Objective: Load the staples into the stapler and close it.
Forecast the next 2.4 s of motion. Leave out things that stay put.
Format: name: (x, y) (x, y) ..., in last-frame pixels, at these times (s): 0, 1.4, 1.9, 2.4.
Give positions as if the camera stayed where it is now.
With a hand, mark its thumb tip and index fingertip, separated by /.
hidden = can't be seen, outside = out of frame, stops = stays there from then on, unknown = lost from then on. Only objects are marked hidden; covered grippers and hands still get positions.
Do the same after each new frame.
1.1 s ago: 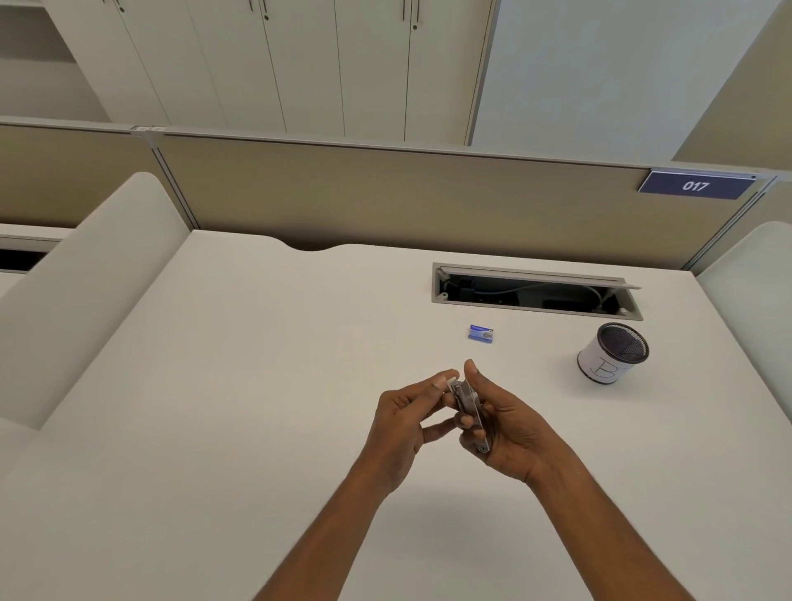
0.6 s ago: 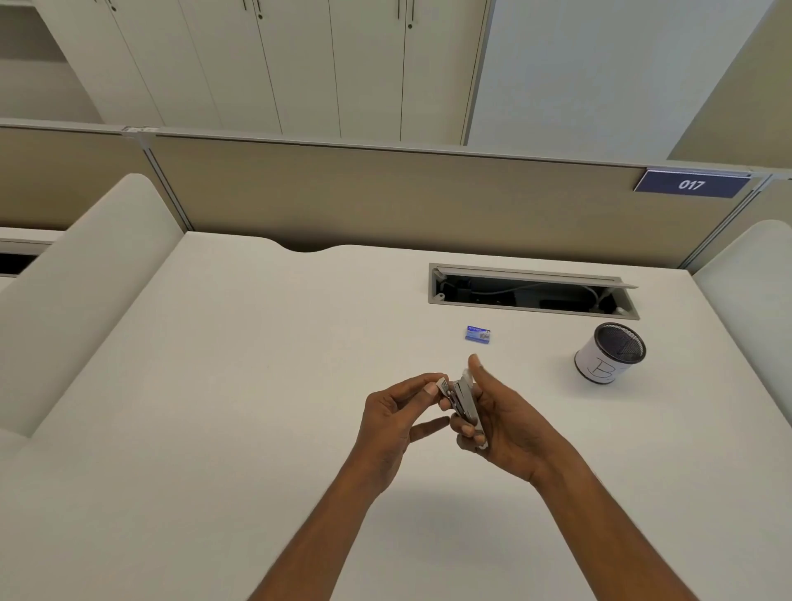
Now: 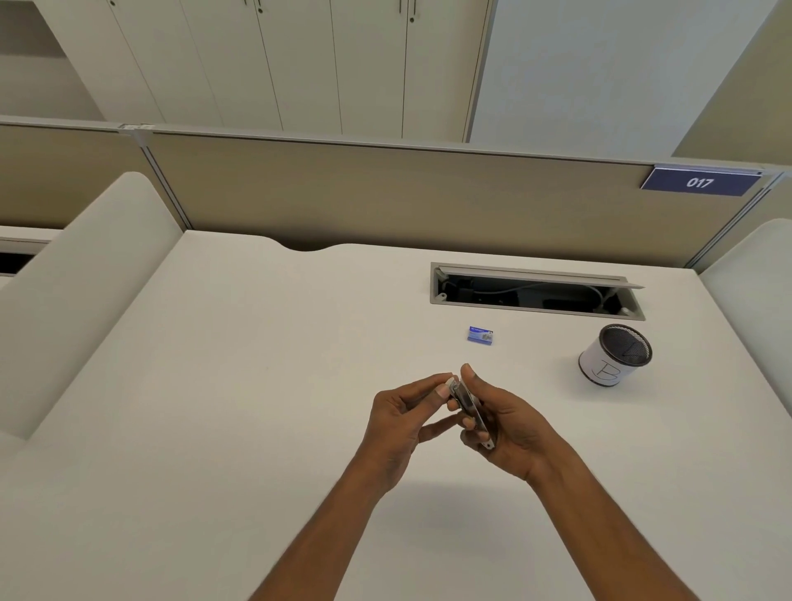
small silver metal stapler: (470, 410) (447, 350) stops
left hand: (446, 390)/(454, 378) (420, 380)/(403, 350) (405, 374)/(390, 346) (401, 375)/(385, 347)
right hand: (459, 370)/(443, 394) (439, 353)/(446, 360) (433, 349)/(442, 354) (436, 367)/(445, 366)

